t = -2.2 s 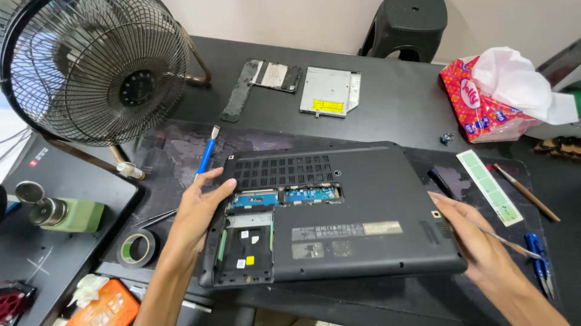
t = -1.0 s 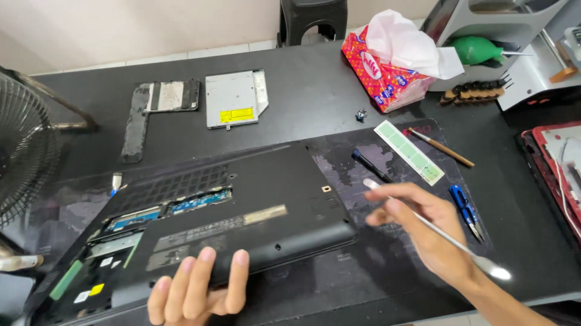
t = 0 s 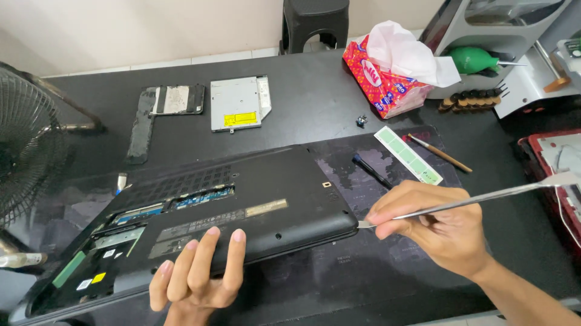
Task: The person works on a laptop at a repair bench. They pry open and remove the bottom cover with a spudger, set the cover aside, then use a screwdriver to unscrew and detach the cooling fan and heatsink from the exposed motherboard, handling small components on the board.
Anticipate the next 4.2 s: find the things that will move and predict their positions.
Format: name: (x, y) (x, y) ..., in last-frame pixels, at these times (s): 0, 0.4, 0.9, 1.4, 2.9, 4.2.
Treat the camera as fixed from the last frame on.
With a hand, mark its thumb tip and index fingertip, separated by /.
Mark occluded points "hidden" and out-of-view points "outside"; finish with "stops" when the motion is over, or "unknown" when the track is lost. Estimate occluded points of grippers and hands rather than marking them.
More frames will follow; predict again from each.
black laptop with bottom cover: (204, 231) (208, 225) (200, 214) (196, 210) (201, 211) (211, 204)
metal spudger: (472, 200) (394, 286) (372, 320) outside outside outside
left hand: (237, 236)/(244, 237) (240, 241)/(246, 235) (234, 245)/(184, 227) (231, 243)/(186, 228) (209, 243)/(202, 232) (154, 260)/(149, 247)
right hand: (383, 229)/(378, 216) (361, 245)/(370, 238) (373, 251)/(389, 239) (300, 253)/(287, 245) (257, 281)/(246, 274) (264, 251)/(258, 247)

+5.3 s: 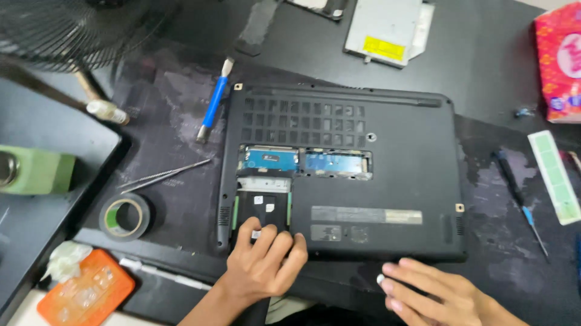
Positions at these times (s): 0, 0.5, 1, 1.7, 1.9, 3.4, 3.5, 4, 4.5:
metal spudger: (386, 285) (506, 201) (483, 204) stops
black and blue screwdriver: (521, 201) (521, 201) (521, 201) (406, 244) (380, 246) (356, 270) (361, 268) (365, 262) (356, 275)
left hand: (296, 241)/(298, 244) (316, 251)/(319, 223) (319, 246)/(311, 208) (317, 250)/(307, 209) (316, 249)/(305, 209) (347, 275)/(327, 247) (347, 274)/(322, 243) (362, 294)/(340, 253) (343, 295)/(331, 255)
right hand: (391, 297)/(392, 292) (484, 246)/(499, 219) (518, 212)/(536, 187) (392, 251)/(432, 234) (374, 249)/(417, 238) outside/(341, 297) (359, 288)/(344, 273) (369, 268)/(350, 256) (354, 286)/(338, 262)

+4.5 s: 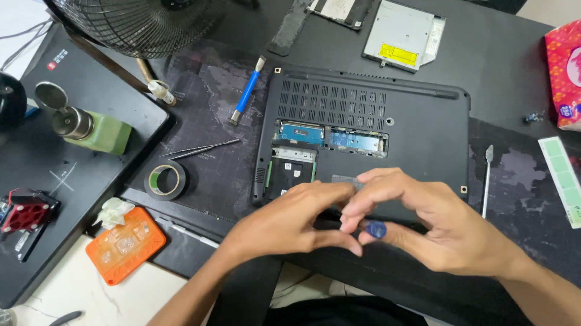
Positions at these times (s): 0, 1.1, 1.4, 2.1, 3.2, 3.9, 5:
black and blue screwdriver: (370, 227) (351, 175) (344, 173) (335, 198) outside outside outside
left hand: (358, 250)/(349, 217) (232, 196)/(243, 173) (236, 195)/(241, 191) (264, 189)/(259, 186) (456, 232)/(465, 223) (353, 229)/(365, 186) (310, 219)/(275, 167)
right hand: (368, 234)/(356, 208) (421, 172)/(425, 163) (418, 169)/(419, 163) (354, 222)/(358, 199) outside (559, 187)/(574, 179) (427, 242)/(474, 203)

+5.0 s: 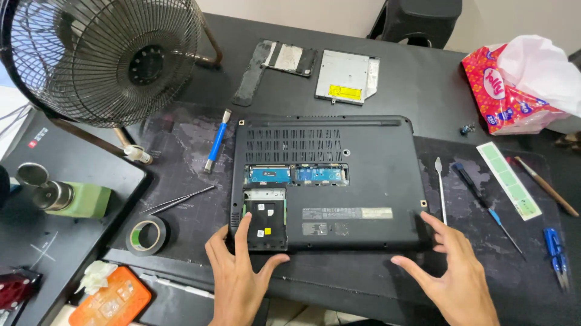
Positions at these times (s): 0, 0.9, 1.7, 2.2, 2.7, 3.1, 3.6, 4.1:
metal spudger: (442, 199) (442, 199) (463, 240) outside (503, 295) (469, 288) (462, 290) (576, 269)
left hand: (287, 259)/(245, 215) (276, 246)/(224, 214) (274, 221)/(254, 209) (272, 212)/(255, 204) (274, 213)/(264, 205) (276, 216)/(266, 206) (275, 212)/(271, 205) (271, 212)/(273, 206)
right hand: (397, 259)/(426, 214) (451, 239)/(470, 214) (458, 242)/(470, 232) outside (453, 259)/(478, 260) (432, 258)/(458, 268) (427, 254)/(453, 274) (478, 238)/(495, 228)

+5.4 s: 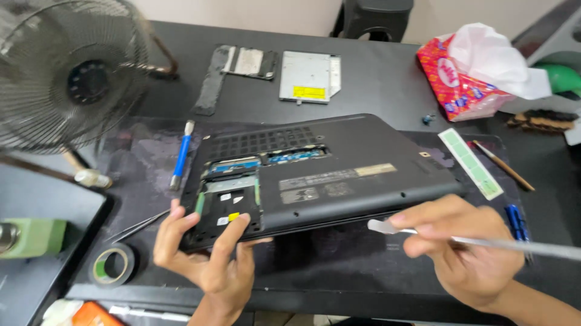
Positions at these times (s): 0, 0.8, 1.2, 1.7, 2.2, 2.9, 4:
black laptop with bottom cover: (313, 179) (302, 191) (311, 189) (303, 189) (303, 191) (303, 192) (312, 188)
metal spudger: (481, 242) (358, 283) (317, 294) hidden hidden (404, 198) (404, 198)
left hand: (251, 226)/(243, 219) (263, 243)/(143, 230) (270, 252)/(164, 211) (263, 262)/(191, 230) (266, 272)/(232, 247) (230, 254)/(196, 232) (226, 254)/(207, 247)
right hand: (418, 245)/(429, 224) (295, 264)/(299, 257) (284, 273)/(300, 276) outside unknown

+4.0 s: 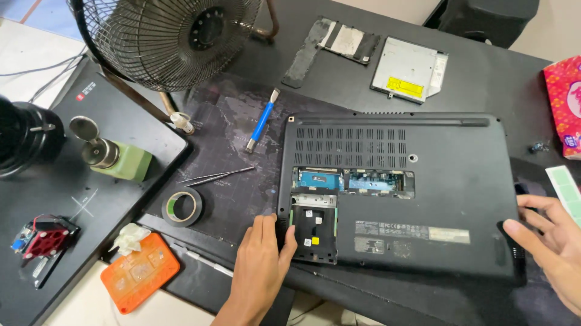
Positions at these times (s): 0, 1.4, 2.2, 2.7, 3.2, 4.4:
black laptop with bottom cover: (398, 195) (397, 190) (406, 191) (405, 196) (411, 194) (411, 194)
black L-shaped access panel: (331, 45) (331, 45) (330, 40) (322, 43) (422, 187) (346, 181)
left hand: (292, 231)/(276, 219) (307, 194)/(294, 176) (310, 200)/(293, 174) (308, 201)/(294, 175) (359, 213)/(341, 145) (329, 245)/(283, 187)
right hand: (510, 225)/(511, 204) (507, 255)/(519, 239) (344, 57)/(352, 18) (343, 68)/(358, 25) (377, 212)/(370, 137) (367, 173)/(358, 143)

